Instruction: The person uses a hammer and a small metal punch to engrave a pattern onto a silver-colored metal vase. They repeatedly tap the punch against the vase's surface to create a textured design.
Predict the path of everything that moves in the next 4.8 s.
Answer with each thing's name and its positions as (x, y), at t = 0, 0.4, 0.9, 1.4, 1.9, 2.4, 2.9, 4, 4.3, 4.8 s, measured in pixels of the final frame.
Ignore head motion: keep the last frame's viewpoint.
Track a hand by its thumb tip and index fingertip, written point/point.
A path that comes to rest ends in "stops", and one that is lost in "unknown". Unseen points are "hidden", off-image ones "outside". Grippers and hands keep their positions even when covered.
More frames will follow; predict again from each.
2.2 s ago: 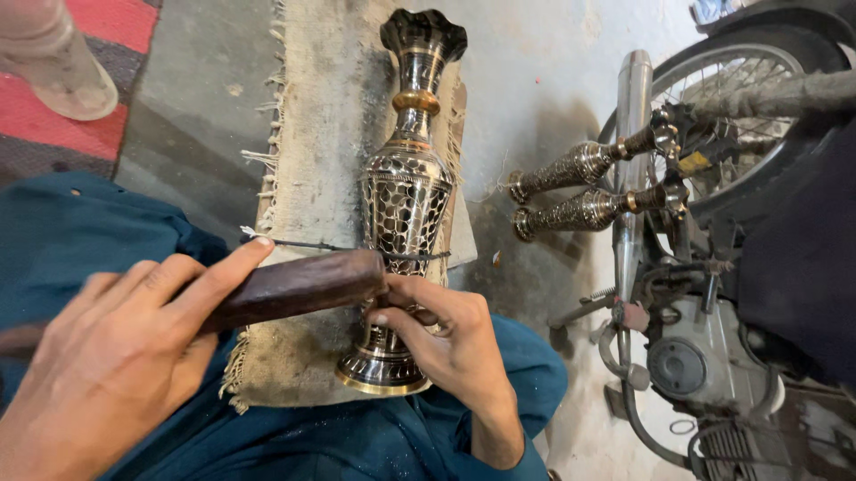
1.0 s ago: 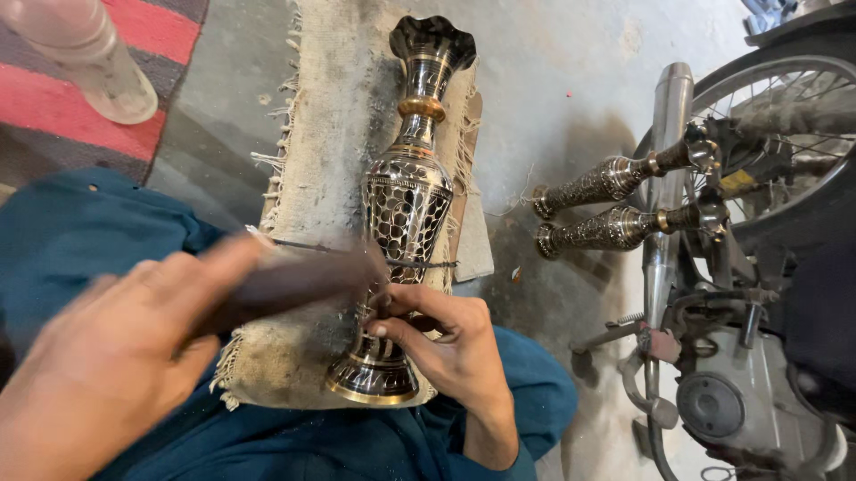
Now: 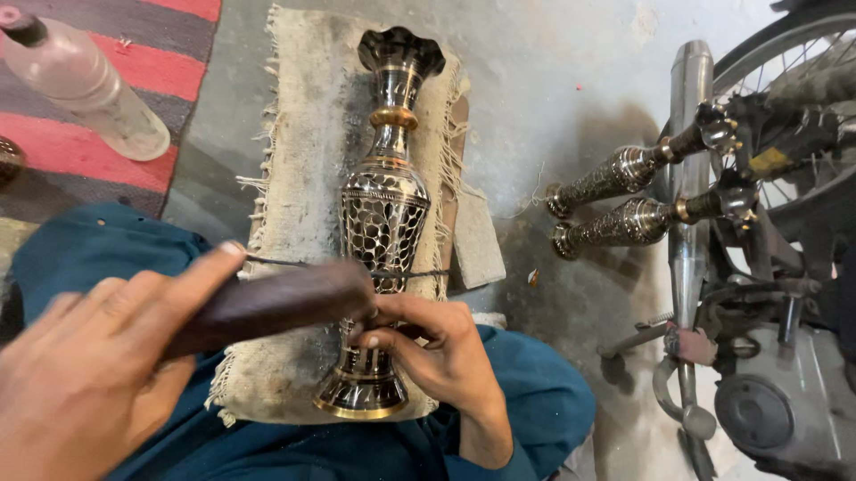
dark wooden hammer stick: (194, 323) (191, 321) (204, 307) (200, 312) (191, 306) (186, 305) (128, 218) (195, 242) (208, 237) (224, 337)
small metal punch: (362, 321) (361, 324) (369, 325) hidden hidden hidden (449, 305) (408, 313) (361, 313) (353, 314)
left hand: (186, 356)/(223, 251) (178, 359)/(241, 257) (185, 354)/(236, 235) (167, 333)/(254, 246) (144, 314)/(245, 264) (145, 322)/(244, 250) (131, 272)/(136, 183) (379, 429)/(396, 408) (223, 263)/(205, 199) (234, 374)/(229, 297)
right hand: (368, 339)/(362, 307) (364, 338)/(360, 310) (368, 341)/(364, 326) (361, 350)/(356, 329) (352, 355)/(349, 338) (345, 363)/(344, 337) (445, 314)/(445, 296) (410, 329)/(412, 301) (361, 332)/(359, 300) (359, 333)/(359, 300)

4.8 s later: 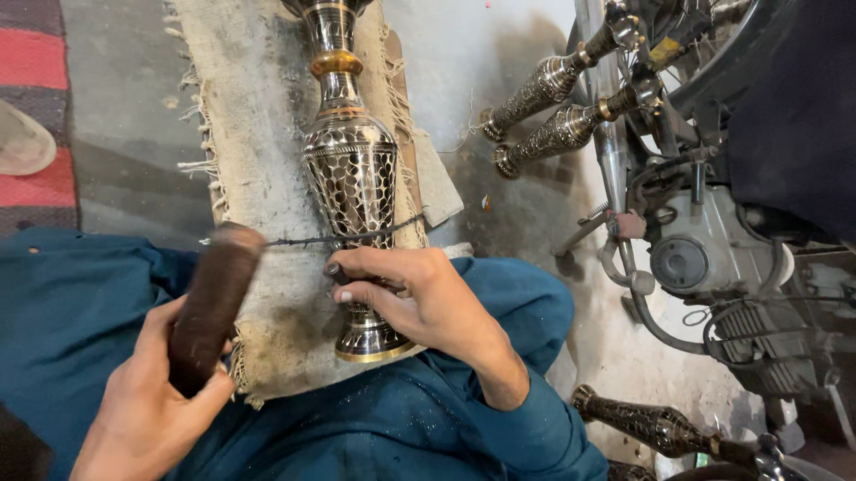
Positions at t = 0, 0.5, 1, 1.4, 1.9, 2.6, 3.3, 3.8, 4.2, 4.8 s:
dark wooden hammer stick: (201, 337) (180, 326) (193, 317) (182, 315) (196, 307) (175, 293) (181, 293) (175, 297) (171, 299) (164, 300)
small metal punch: (336, 275) (332, 277) (339, 281) (347, 280) (352, 286) (349, 284) (348, 285) (345, 286) (343, 289) (342, 298)
left hand: (224, 368)/(189, 298) (206, 360)/(194, 254) (197, 345)/(195, 242) (202, 348)/(210, 246) (207, 340)/(219, 236) (187, 328)/(210, 223) (185, 333)/(212, 217) (167, 335)/(222, 230) (158, 344)/(208, 228) (145, 344)/(212, 231)
right hand: (347, 291)/(337, 261) (341, 295)/(330, 262) (341, 300)/(335, 269) (351, 301)/(346, 267) (360, 300)/(355, 267) (354, 297)/(350, 266) (356, 301)/(350, 274) (354, 309)/(347, 283) (351, 308)/(342, 282) (349, 309)/(338, 284)

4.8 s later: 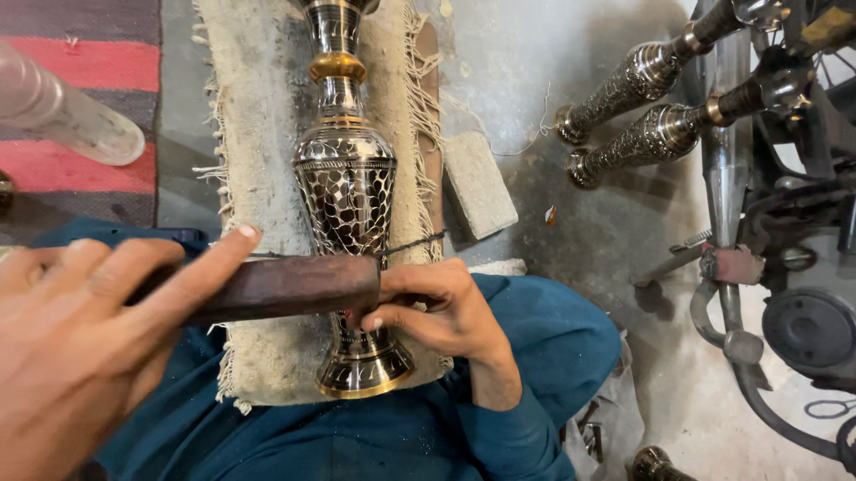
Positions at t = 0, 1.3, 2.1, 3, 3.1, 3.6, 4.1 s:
dark wooden hammer stick: (187, 294) (144, 245) (185, 234) (216, 255) (233, 287) (256, 315) (232, 296)
small metal punch: (361, 310) (416, 270) (501, 294) (381, 282) (382, 283) (383, 274) (383, 276)
silver and black honeycomb-patterned vase: (345, 188) (345, 188) (368, 182) (376, 180) stops
left hand: (178, 329)/(234, 233) (146, 290)/(169, 193) (441, 374)/(443, 341) (235, 285)/(222, 236) (251, 320)/(234, 254) (276, 342)/(266, 266) (252, 328)/(254, 232)
right hand: (367, 322)/(358, 295) (415, 277)/(413, 261) (504, 293)/(511, 269) (380, 305)/(373, 273) (381, 303)/(372, 272) (390, 296)/(384, 261) (388, 295)/(383, 261)

